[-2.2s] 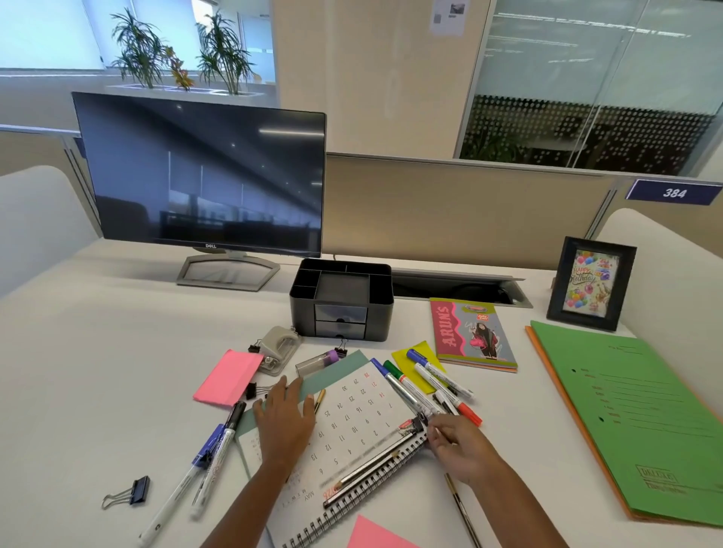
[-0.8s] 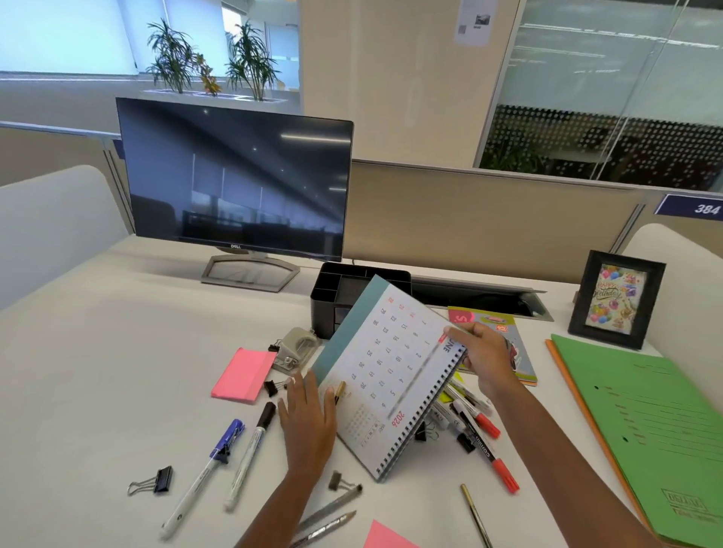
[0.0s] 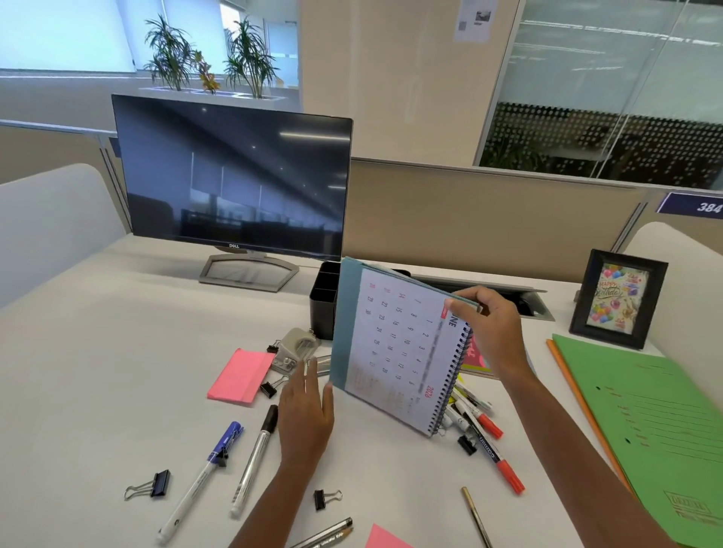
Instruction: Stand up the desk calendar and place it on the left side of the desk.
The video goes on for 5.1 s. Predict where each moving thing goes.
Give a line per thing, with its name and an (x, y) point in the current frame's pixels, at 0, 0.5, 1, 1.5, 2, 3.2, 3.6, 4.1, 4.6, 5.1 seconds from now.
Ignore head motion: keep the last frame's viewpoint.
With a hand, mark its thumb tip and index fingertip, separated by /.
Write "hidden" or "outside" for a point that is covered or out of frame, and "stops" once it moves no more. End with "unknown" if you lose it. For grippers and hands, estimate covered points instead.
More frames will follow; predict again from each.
spiral desk calendar: (401, 348) (396, 350) (407, 344) (410, 343) (419, 318) (433, 335) (441, 337) (450, 326) (422, 315) (279, 271)
left hand: (330, 375)/(318, 370) (383, 303)/(374, 280) (372, 299)/(363, 288) (378, 290)/(371, 290) (351, 287)/(347, 301) (359, 312)/(337, 286) (369, 316)/(352, 293) (368, 289)/(353, 268) (331, 330)/(337, 323) (192, 296)/(199, 287)
right hand: (444, 299)/(451, 304) (433, 291)/(430, 291) (425, 280)/(425, 277) (433, 258)/(431, 249) (483, 336)/(506, 312) (504, 342)/(521, 319) (519, 332)/(530, 315) (527, 315)/(532, 304) (499, 294)/(504, 286) (342, 310)/(341, 294)

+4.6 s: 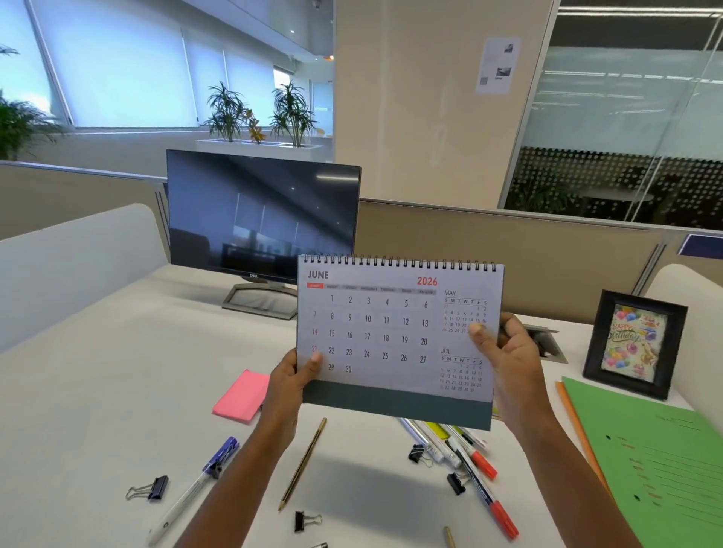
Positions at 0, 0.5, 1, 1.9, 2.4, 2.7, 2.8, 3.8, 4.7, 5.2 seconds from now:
spiral desk calendar: (399, 341) (248, 289) (74, 266) (22, 256) (30, 260) (28, 260) (27, 260) (22, 260) (167, 277) (167, 277)
left hand: (317, 351)/(323, 345) (201, 314)/(209, 307) (94, 322)/(104, 322) (49, 317)/(52, 323) (46, 314)/(54, 320) (35, 318)/(49, 316) (34, 318)/(49, 317) (36, 322)/(25, 318) (105, 370)/(108, 397) (189, 389)/(190, 383)
right hand: (470, 324)/(473, 316) (330, 334)/(332, 320) (207, 316)/(206, 304) (150, 302)/(147, 294) (145, 302)/(160, 294) (146, 306)/(161, 295) (146, 309)/(160, 296) (156, 309)/(171, 294) (134, 363)/(160, 348) (203, 389)/(204, 376)

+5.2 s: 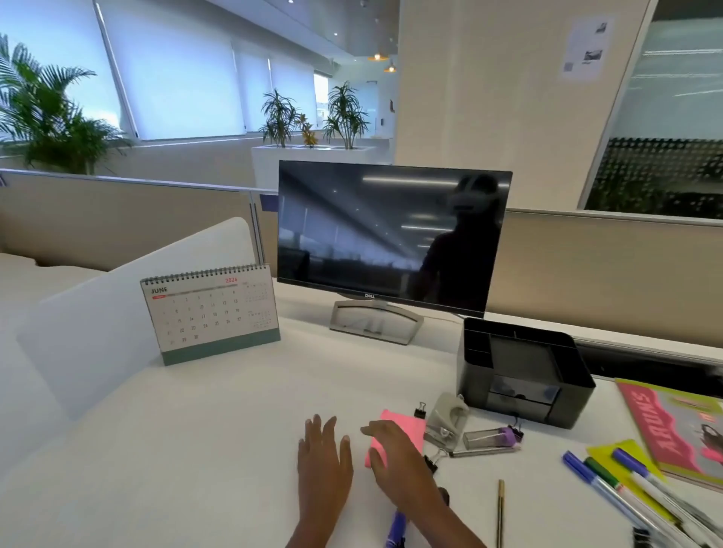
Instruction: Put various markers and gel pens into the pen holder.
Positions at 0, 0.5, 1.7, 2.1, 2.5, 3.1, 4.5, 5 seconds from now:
red-capped marker with dark label: hidden outside outside outside outside (619, 377) (596, 351) (596, 351)
blue-capped white marker: (604, 489) (604, 489) (604, 489) (604, 489) (604, 489) (604, 489) (611, 355) (598, 376)
green-capped white marker: (627, 494) (627, 494) (627, 494) (627, 494) (627, 494) (627, 494) (627, 494) (636, 520)
left hand: (342, 438)/(334, 426) (500, 500)/(502, 501) (557, 510)/(555, 487) (560, 512)/(543, 499) (566, 512)/(552, 494) (561, 510)/(542, 489) stops
right hand: (370, 444)/(358, 424) (572, 533)/(552, 502) outside outside outside (609, 376)/(593, 355) (607, 345)/(610, 342) (580, 473)/(582, 450)

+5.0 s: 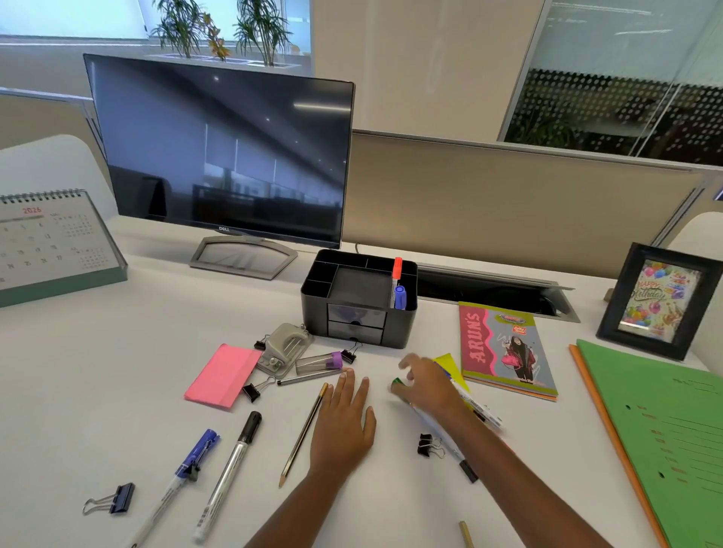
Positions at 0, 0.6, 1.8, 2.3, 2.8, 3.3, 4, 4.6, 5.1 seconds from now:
green-capped white marker: (427, 417) (427, 275) (409, 298) stops
blue-capped white marker: (477, 406) (477, 406) (440, 371) (440, 254) (408, 282) (390, 287) stops
red-capped white marker: (470, 417) (470, 417) (470, 417) (470, 417) (470, 417) (470, 417) (464, 416) (466, 326) (422, 282)
right hand: (389, 385)/(400, 365) (423, 266)/(426, 243) (436, 368)/(439, 364) (438, 249)/(446, 240) (422, 277)/(418, 275) (458, 359)/(446, 353) (478, 428)/(466, 403) (474, 340)/(470, 326) (442, 277)/(428, 275)

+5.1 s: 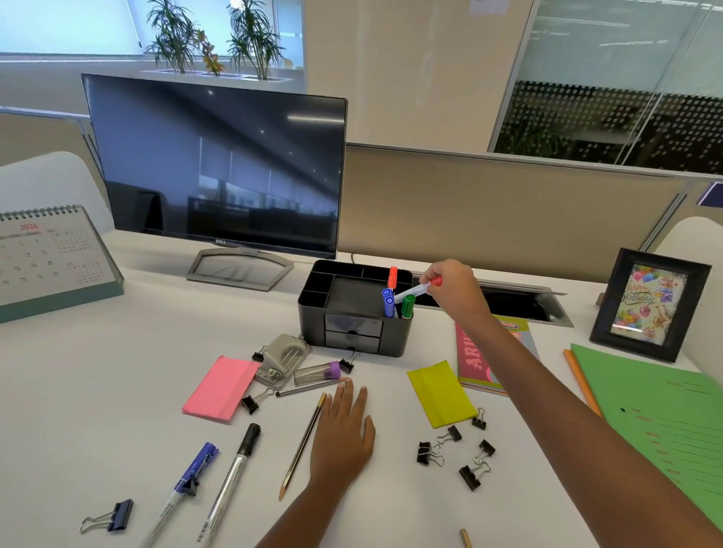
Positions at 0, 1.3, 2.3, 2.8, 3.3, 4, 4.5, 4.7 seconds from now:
red-capped white marker: (417, 290) (408, 314) stops
black-capped marker: (230, 484) (225, 492) (374, 309) hidden hidden hidden hidden hidden
long marker with blue clip cap: (180, 495) (180, 495) (180, 495) (180, 495) (180, 495) (199, 470) (198, 476) (197, 479)
left hand: (367, 429)/(363, 412) (273, 473)/(287, 436) (355, 274)/(365, 259) (395, 277)/(409, 255) (341, 328)/(361, 301) (204, 435)/(200, 421) (208, 426)/(214, 414) (217, 370)/(229, 373)
right hand: (436, 285)/(423, 283) (354, 432)/(351, 438) (356, 450)/(349, 432) (354, 453)/(347, 432) (357, 446)/(351, 426) (362, 443)/(356, 425) stops

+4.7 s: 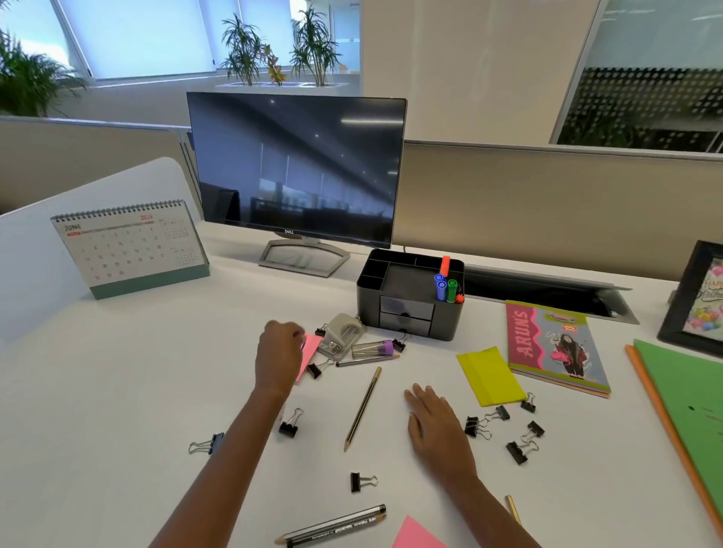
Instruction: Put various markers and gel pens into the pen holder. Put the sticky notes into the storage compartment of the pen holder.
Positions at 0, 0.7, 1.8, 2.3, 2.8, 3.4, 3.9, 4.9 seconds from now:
long marker with blue clip cap: (282, 411) (442, 247) (449, 265) (451, 266) (449, 272) (447, 279) stops
left hand: (291, 335)/(299, 339) (431, 232)/(433, 224) (451, 257)/(450, 251) (469, 258)/(461, 252) (462, 276)/(452, 273) (428, 333)/(423, 308) (373, 408)/(363, 391) (356, 424)/(351, 408)
right hand: (415, 417)/(409, 402) (412, 419)/(402, 404) (412, 411)/(400, 394) (408, 421)/(398, 400) (411, 418)/(401, 398) (414, 415)/(404, 395) (419, 414)/(408, 394) outside/(400, 449)

